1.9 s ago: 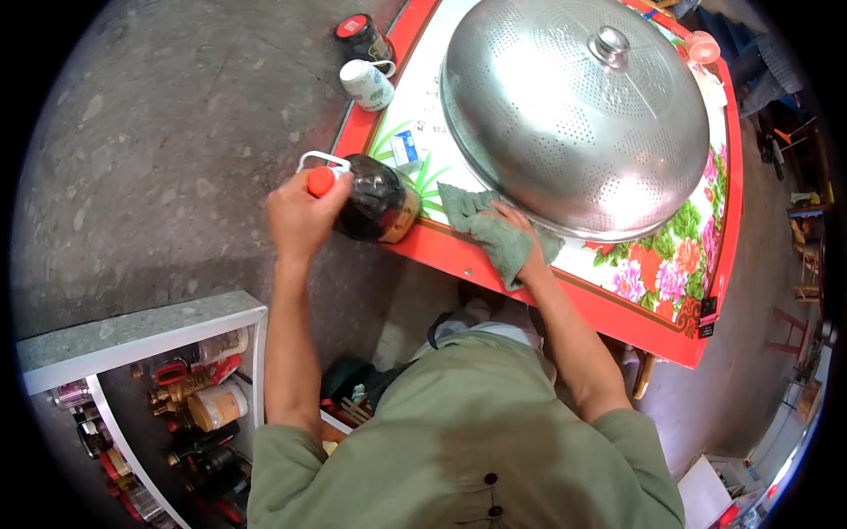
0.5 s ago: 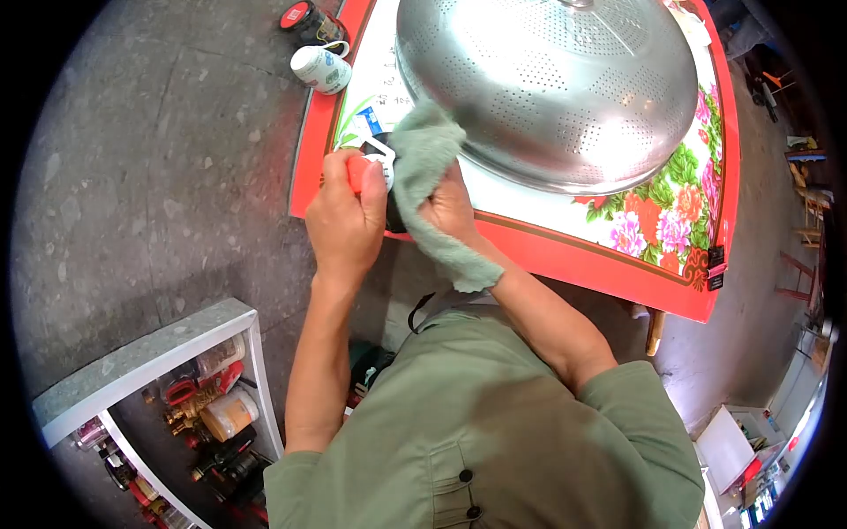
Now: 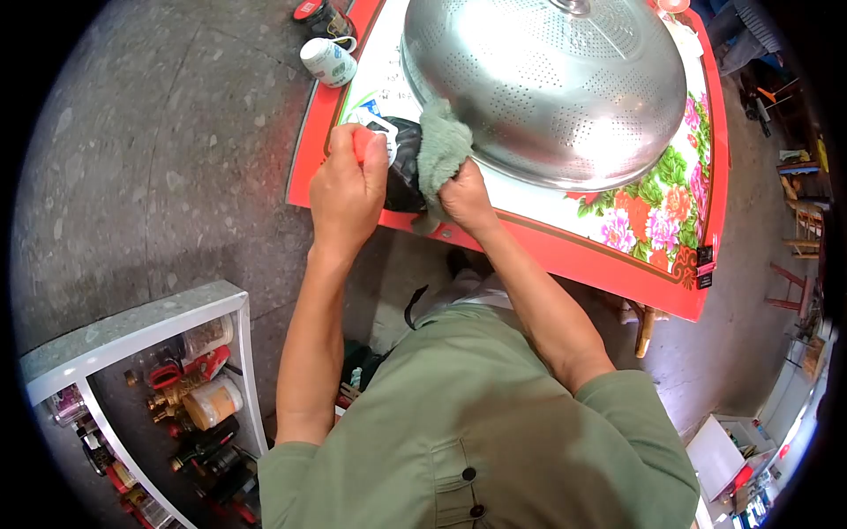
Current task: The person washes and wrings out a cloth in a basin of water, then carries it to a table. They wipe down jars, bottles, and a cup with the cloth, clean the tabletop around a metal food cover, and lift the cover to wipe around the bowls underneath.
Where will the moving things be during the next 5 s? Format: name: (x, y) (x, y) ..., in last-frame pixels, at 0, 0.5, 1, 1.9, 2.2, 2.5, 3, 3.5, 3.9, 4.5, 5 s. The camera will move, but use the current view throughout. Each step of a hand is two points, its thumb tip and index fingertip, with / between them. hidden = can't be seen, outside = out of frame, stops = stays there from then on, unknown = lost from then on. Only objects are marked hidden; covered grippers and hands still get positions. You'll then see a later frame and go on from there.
green cleaning cloth: (441, 152) (413, 130) (443, 157) (408, 126) (434, 150) (399, 117) (425, 136) (414, 145) (440, 158) (404, 149) (420, 164)
large dark bottle with red cap and white handle: (397, 164) (385, 172) (399, 162) (382, 161) (387, 151) (373, 159) (386, 167) (381, 172) (384, 176) (366, 167) (372, 164)
left hand: (380, 138)/(363, 133) (395, 152)/(365, 141) (381, 159)/(367, 134) (384, 128)/(357, 125) (365, 140)/(346, 118) (373, 147)/(344, 129) (379, 134)/(358, 131) (375, 134)/(342, 143) (379, 153)/(374, 132) (370, 155)/(348, 115) (375, 155)/(353, 109)
right hand: (434, 168)/(427, 143) (413, 148)/(409, 122) (431, 134)/(421, 131) (406, 129)/(401, 111) (428, 124)/(418, 117) (384, 147)/(379, 120) (430, 139)/(427, 132) (391, 169)/(395, 137) (433, 154)/(428, 138) (403, 160)/(397, 134) (396, 183)/(396, 153)

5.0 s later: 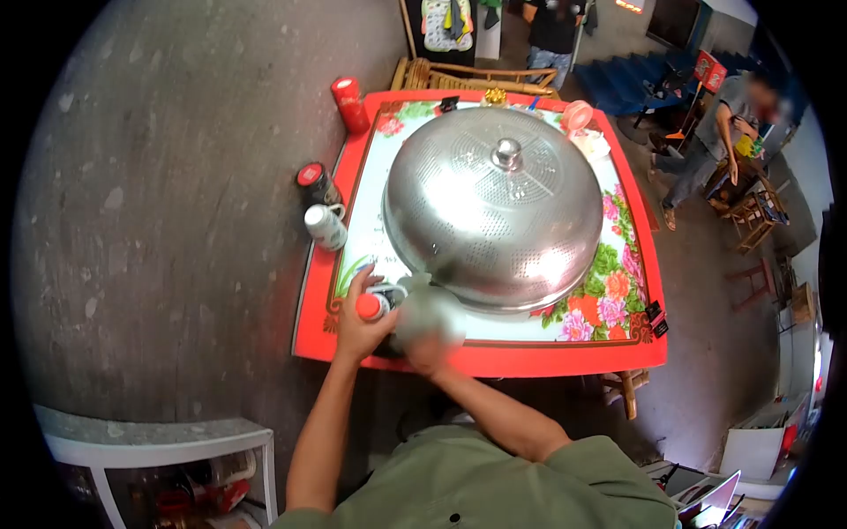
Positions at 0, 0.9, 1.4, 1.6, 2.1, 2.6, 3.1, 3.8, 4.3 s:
green cleaning cloth: (423, 312) (420, 354) (420, 367) (456, 317) (392, 319) (467, 350) (404, 304) (342, 290) (495, 351)
large dark bottle with red cap and white handle: (389, 315) (362, 346) (357, 384) (335, 368) (298, 323) (291, 314) stops
small blue and white box: (365, 276) (365, 276) (365, 276) (365, 276) (365, 276) (365, 276) (364, 302) (360, 369) (367, 295)
left hand: (399, 307)/(378, 273) (322, 330)/(313, 319) (311, 374)/(302, 362) (298, 359)/(290, 350) (270, 297)/(261, 294) (337, 309)/(305, 284) (379, 315)/(369, 294) (372, 378)/(349, 360) (369, 304)/(355, 282)
right hand: (406, 329)/(405, 306) (409, 315)/(383, 324) (420, 347)/(428, 350) (464, 310)/(458, 310) (387, 351)/(401, 328) (469, 376)/(455, 354) (411, 325)/(411, 303) (350, 302)/(342, 287) (504, 366)/(490, 353)

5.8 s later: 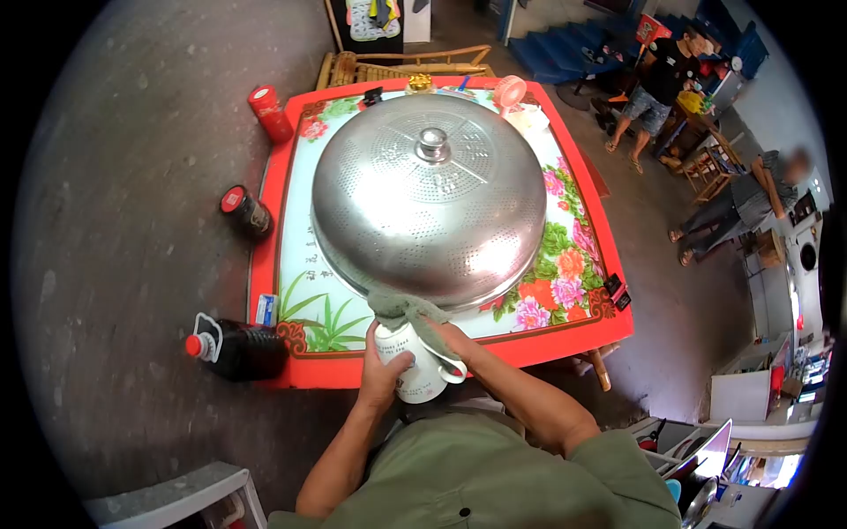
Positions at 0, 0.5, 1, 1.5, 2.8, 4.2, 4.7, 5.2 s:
green cleaning cloth: (410, 315) (401, 352) (393, 330) (438, 358) (437, 316) (448, 296) (463, 310) (300, 195)
white printed mug: (413, 362) (373, 353) (370, 364) (398, 354) (444, 378) (441, 348) (448, 367) (348, 368)
left hand: (417, 358)/(387, 317) (354, 336)/(348, 318) (368, 347)/(352, 324) (395, 360)/(393, 332) (450, 375)/(433, 352) (437, 360)/(418, 335) (439, 376)/(413, 349) (359, 384)/(324, 359)
right hand: (416, 314)/(403, 321) (400, 335)/(381, 338) (384, 352)/(381, 323) (413, 319)/(392, 332) (416, 344)/(407, 324) (462, 288)/(443, 293) (466, 292)/(448, 300) (293, 209)/(293, 205)

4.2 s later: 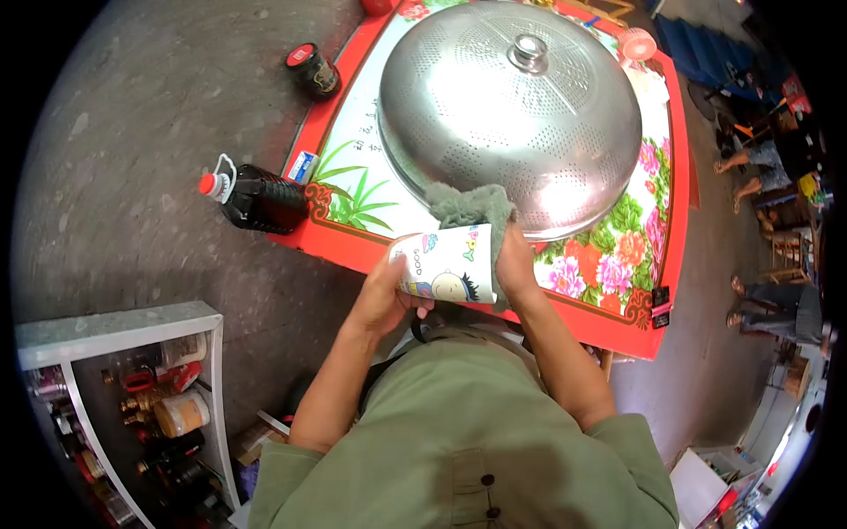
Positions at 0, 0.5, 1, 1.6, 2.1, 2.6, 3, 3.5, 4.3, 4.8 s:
green cleaning cloth: (479, 212) (492, 236) (356, 56) (347, 159) (485, 274) (500, 254) (504, 254) (503, 254) (538, 340) (352, 229)
white printed mug: (447, 264) (443, 289) (341, 245) (255, 110) (308, 128) (301, 129) stops
dark glass jar with red lid: (312, 71) (312, 71) (312, 71) (312, 71) (312, 71) (312, 71) (319, 74) (335, 98) (389, 226) (397, 231)
left hand: (431, 275)/(428, 239) (424, 294)/(413, 252) (343, 267)/(319, 228) (294, 117)/(280, 95) (301, 130)/(310, 106) (302, 98)/(296, 80) (312, 73)/(311, 41) (334, 97)/(320, 64) (398, 249)/(356, 185) (372, 250)/(380, 224)
right hand: (497, 209)/(477, 207) (502, 217)/(481, 218) (343, 67)/(347, 65) (353, 188)/(352, 170) (484, 315)/(485, 292) (492, 290)/(500, 266) (494, 288)/(503, 264) (493, 290)/(503, 264) (544, 361)/(538, 344) (356, 270)/(351, 232)

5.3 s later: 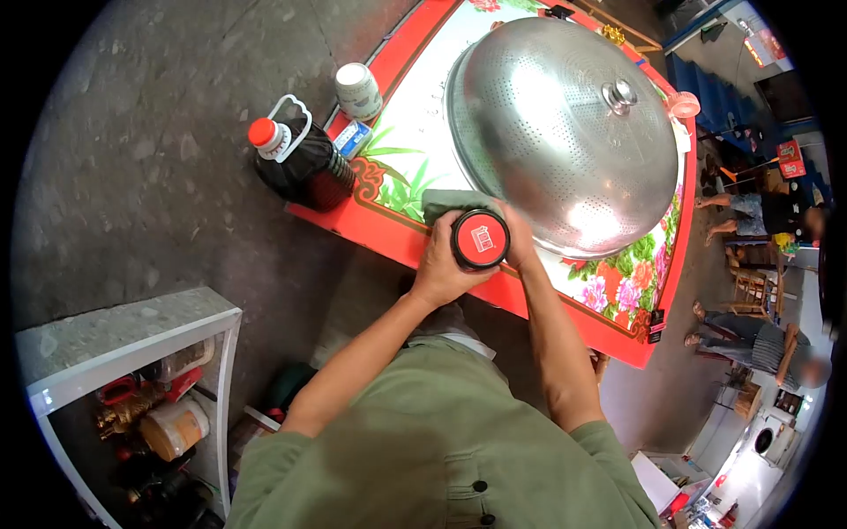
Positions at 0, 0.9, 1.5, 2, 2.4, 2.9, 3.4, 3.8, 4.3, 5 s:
green cleaning cloth: (453, 204) (494, 216) (513, 222) (531, 231) (502, 237) (504, 227) (496, 240) (492, 234) (488, 259) (509, 251)
dark glass jar with red lid: (480, 239) (471, 233) (485, 236) (485, 233) (482, 234) (462, 221) (455, 220) (453, 221) (434, 239) (426, 250)
left hand: (493, 268)/(459, 215) (480, 268)/(464, 199) (506, 275)/(504, 209) (512, 267)/(517, 208) (490, 263)/(534, 207) (481, 260)/(495, 180) (489, 254)/(472, 190) (474, 254)/(494, 196) (444, 256)/(421, 206) (418, 260)/(400, 236)
right hand: (490, 213)/(480, 204) (503, 236)/(493, 219) (515, 241)/(503, 222) (526, 252)/(523, 233) (508, 235)/(500, 222) (492, 239)/(498, 212) (479, 254)/(486, 231) (471, 248)/(477, 224) (498, 227)/(471, 219) (476, 258)/(496, 221)

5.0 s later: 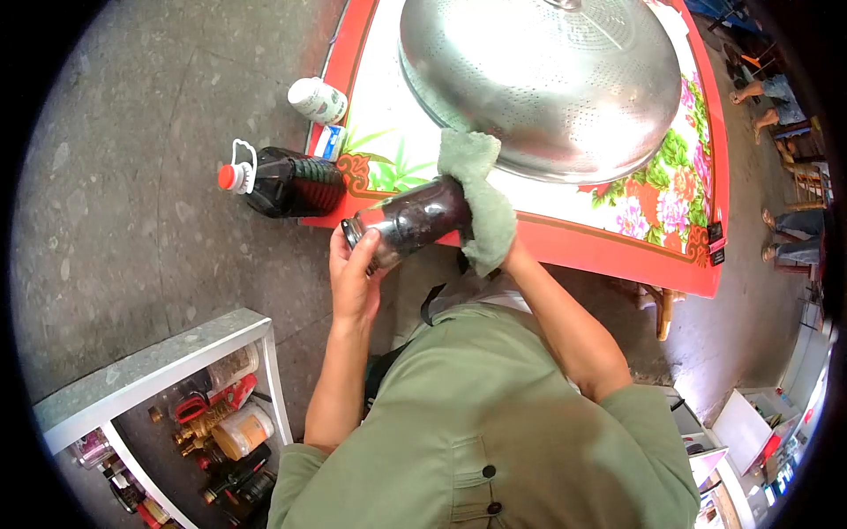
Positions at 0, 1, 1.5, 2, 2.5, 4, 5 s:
green cleaning cloth: (479, 196) (527, 206) (463, 187) (339, 45) (355, 67) (536, 224) (543, 207)
dark glass jar with red lid: (410, 221) (488, 233) (373, 193) (352, 177) (356, 175) (360, 172) (349, 41)
left hand: (376, 234)/(363, 217) (478, 272)/(423, 212) (389, 218)/(356, 169) (372, 201)/(349, 154) (375, 203)/(359, 152) (377, 200)/(360, 147) (346, 44)/(340, 7)
right hand: (446, 215)/(452, 170) (490, 217)/(478, 212) (462, 217)/(458, 186) (341, 58)/(334, 42) (335, 68)/(326, 57) (551, 263)/(532, 243) (535, 226)/(521, 204)

